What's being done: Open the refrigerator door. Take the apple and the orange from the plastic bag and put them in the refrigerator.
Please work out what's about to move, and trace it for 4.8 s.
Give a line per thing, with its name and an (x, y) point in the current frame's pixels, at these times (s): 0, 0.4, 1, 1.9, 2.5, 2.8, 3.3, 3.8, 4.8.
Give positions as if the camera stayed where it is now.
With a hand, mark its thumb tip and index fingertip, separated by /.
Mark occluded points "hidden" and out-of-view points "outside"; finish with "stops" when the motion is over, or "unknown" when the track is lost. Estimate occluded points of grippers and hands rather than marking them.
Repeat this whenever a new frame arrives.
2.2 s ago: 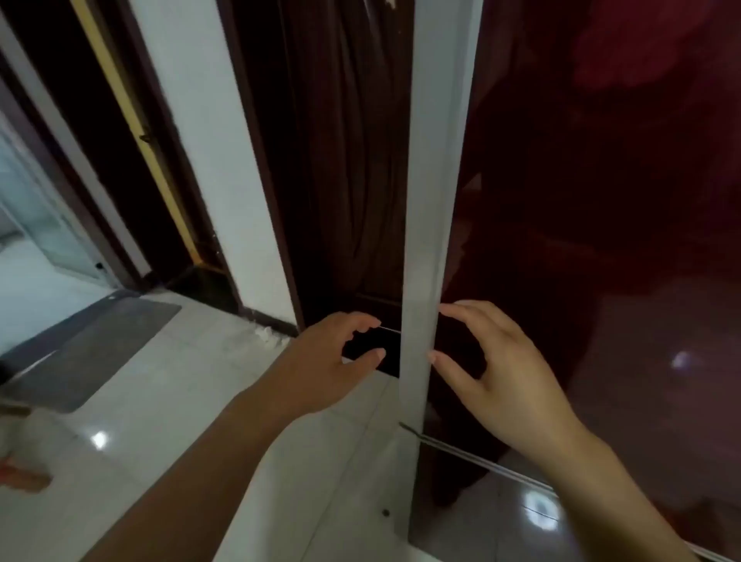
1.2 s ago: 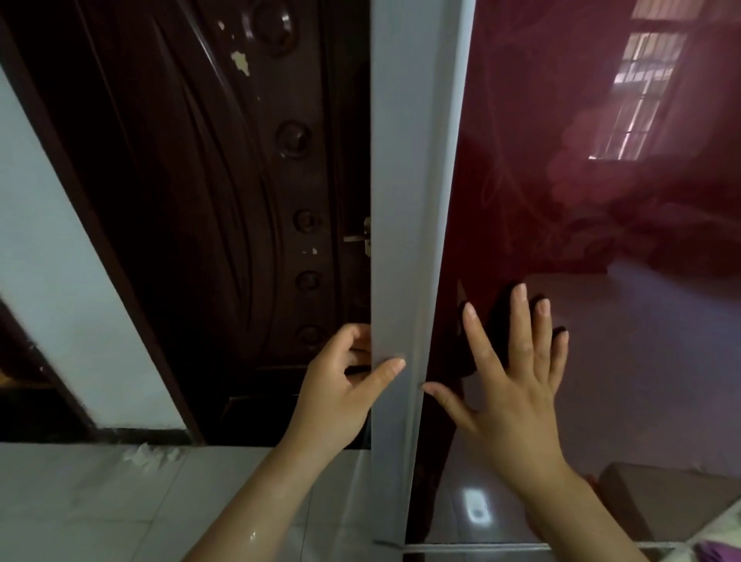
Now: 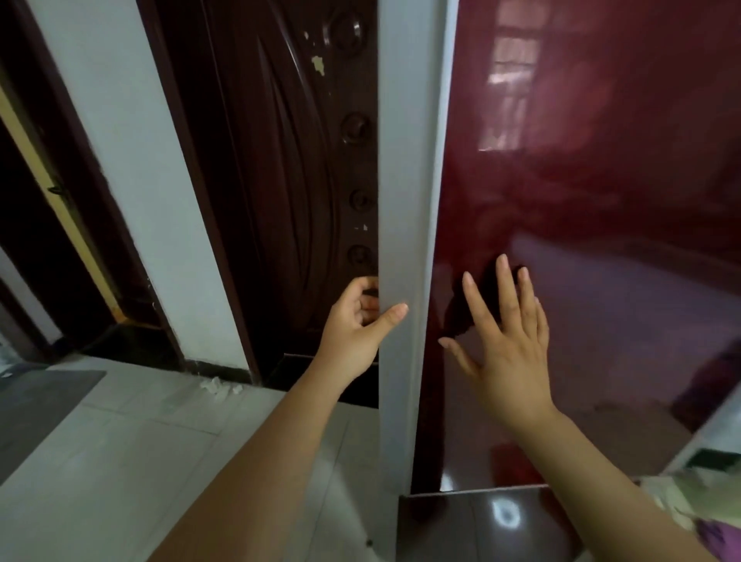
dark red upper refrigerator door: (567, 243) outside hidden hidden hidden hidden hidden hidden hidden
left hand: (405, 305)/(391, 282) (473, 444)/(458, 417) unknown
right hand: (446, 336)/(471, 273) (573, 538)/(614, 421) unknown

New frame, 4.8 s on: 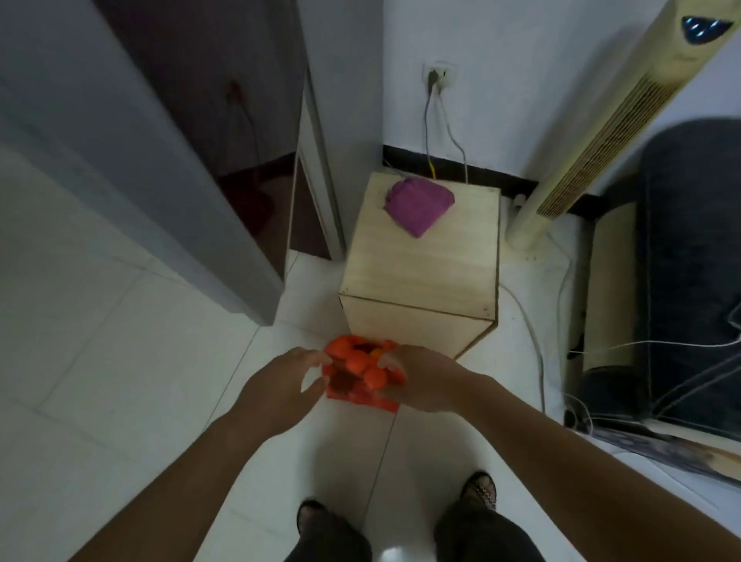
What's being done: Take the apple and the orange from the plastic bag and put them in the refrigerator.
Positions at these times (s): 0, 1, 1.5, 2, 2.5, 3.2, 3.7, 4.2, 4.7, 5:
red plastic bag: (362, 372) (368, 383) (368, 384) (368, 383) (368, 389) (381, 382) (377, 380) (376, 391) (395, 374) (397, 375)
left hand: (327, 376)/(334, 358) (357, 369)/(358, 349) (352, 352)/(348, 342) (353, 349)/(342, 333) (339, 357)/(341, 359) (358, 368)/(351, 365) (355, 370)/(348, 371) (358, 364)/(353, 357) (361, 345)/(363, 347) (367, 360)/(361, 357)
right hand: (376, 390)/(382, 374) (377, 377)/(372, 356) (387, 376)/(377, 357) (390, 362)/(390, 357) (390, 359)/(390, 357) (400, 369)/(399, 371) (393, 376)/(392, 354) (402, 367)/(412, 359) (424, 361)/(421, 359) (426, 369)/(422, 368)

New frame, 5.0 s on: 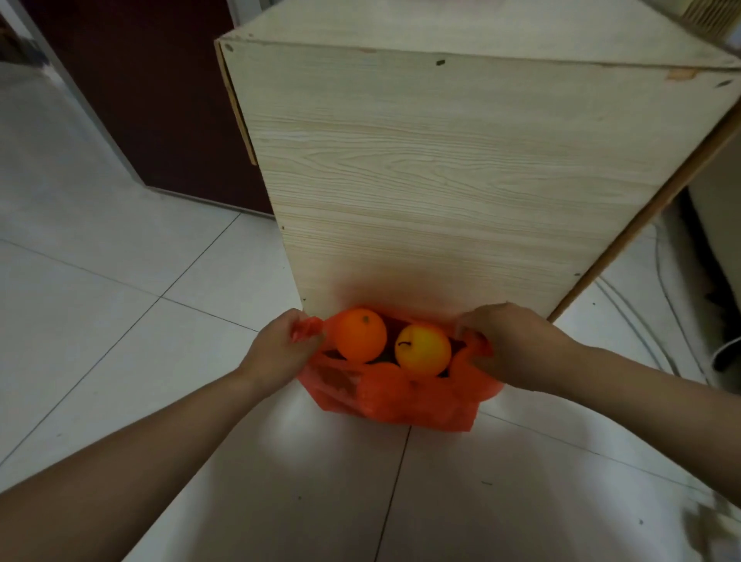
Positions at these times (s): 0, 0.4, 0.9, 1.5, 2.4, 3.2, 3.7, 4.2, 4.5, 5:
yellow apple: (423, 349) (423, 349) (423, 349) (419, 345) (312, 305) (297, 329) (301, 312) (305, 314) (307, 316) (349, 194)
orange: (359, 335) (359, 335) (359, 335) (356, 333) (351, 331) (351, 334) (364, 314) (364, 301) (369, 322) (489, 216)
left hand: (327, 331)/(315, 334) (338, 370)/(356, 319) (346, 329)/(351, 298) (354, 364)/(356, 306) (329, 325)/(306, 279) (315, 341)/(294, 301) (316, 320)/(294, 284) (314, 317)/(296, 289) (314, 322)/(295, 292) (349, 255)/(309, 223)
right hand: (473, 351)/(464, 346) (446, 358)/(430, 326) (419, 312)/(400, 276) (430, 363)/(400, 323) (368, 346)/(365, 282) (356, 354)/(350, 313) (373, 336)/(367, 295) (361, 332)/(367, 268) (372, 351)/(366, 287) (472, 299)/(472, 177)

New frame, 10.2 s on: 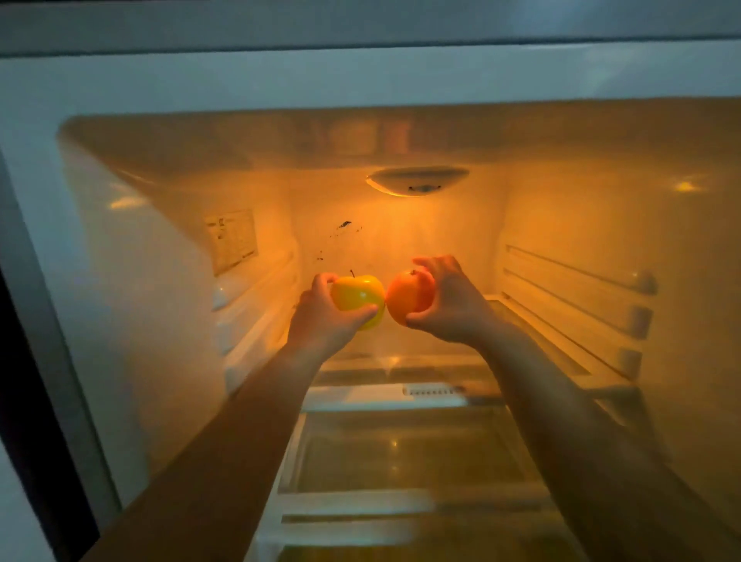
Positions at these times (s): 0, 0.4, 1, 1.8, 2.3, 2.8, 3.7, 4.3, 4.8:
yellow apple: (358, 301) (355, 283) (360, 297) (356, 294) (355, 294) (357, 295) (357, 295) (357, 295) hidden
left hand: (377, 305)/(336, 276) (378, 292)/(355, 267) (371, 316)/(359, 275) (363, 308)/(348, 268) (361, 306)/(348, 269) (374, 294)/(348, 259) (379, 387)/(370, 340) outside unknown
right hand: (398, 319)/(412, 256) (390, 305)/(392, 267) (398, 311)/(399, 272) (396, 311)/(397, 266) (394, 312)/(398, 268) (395, 311)/(400, 260) (404, 386)/(401, 334) outside unknown

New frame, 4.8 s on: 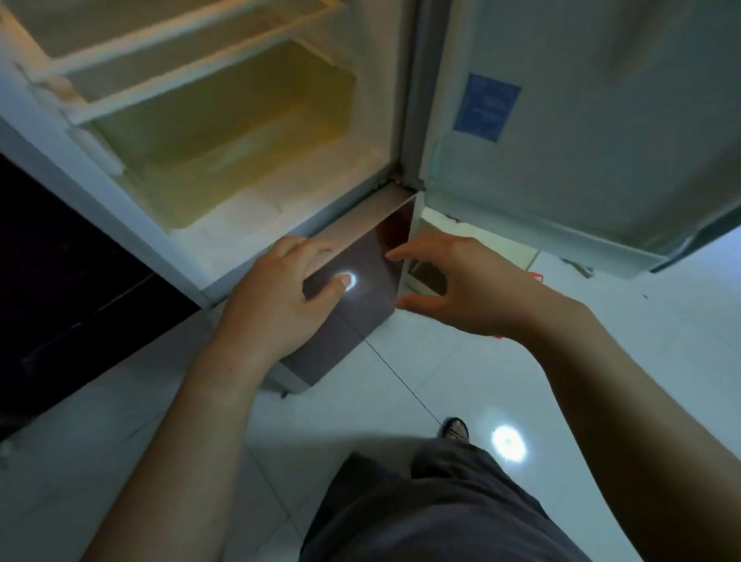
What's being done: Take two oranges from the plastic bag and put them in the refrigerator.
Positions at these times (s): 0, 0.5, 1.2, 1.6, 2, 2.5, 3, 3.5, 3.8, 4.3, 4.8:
red plastic bag: (535, 278) (535, 278) (535, 278) (535, 278) (535, 278) (535, 278) (535, 278) (535, 278) (535, 278) (535, 278) (534, 305)
left hand: (348, 274)/(337, 239) (594, 320)/(584, 282) outside outside outside outside/(731, 179) (640, 236)/(621, 230) (548, 288)/(532, 282) (528, 301)/(516, 292) (528, 312)/(515, 302) (525, 316)/(510, 311)
right hand: (394, 297)/(380, 245) (650, 370)/(629, 311) outside outside outside outside (651, 234)/(628, 228) (550, 281)/(537, 277) (541, 290)/(527, 283) stops

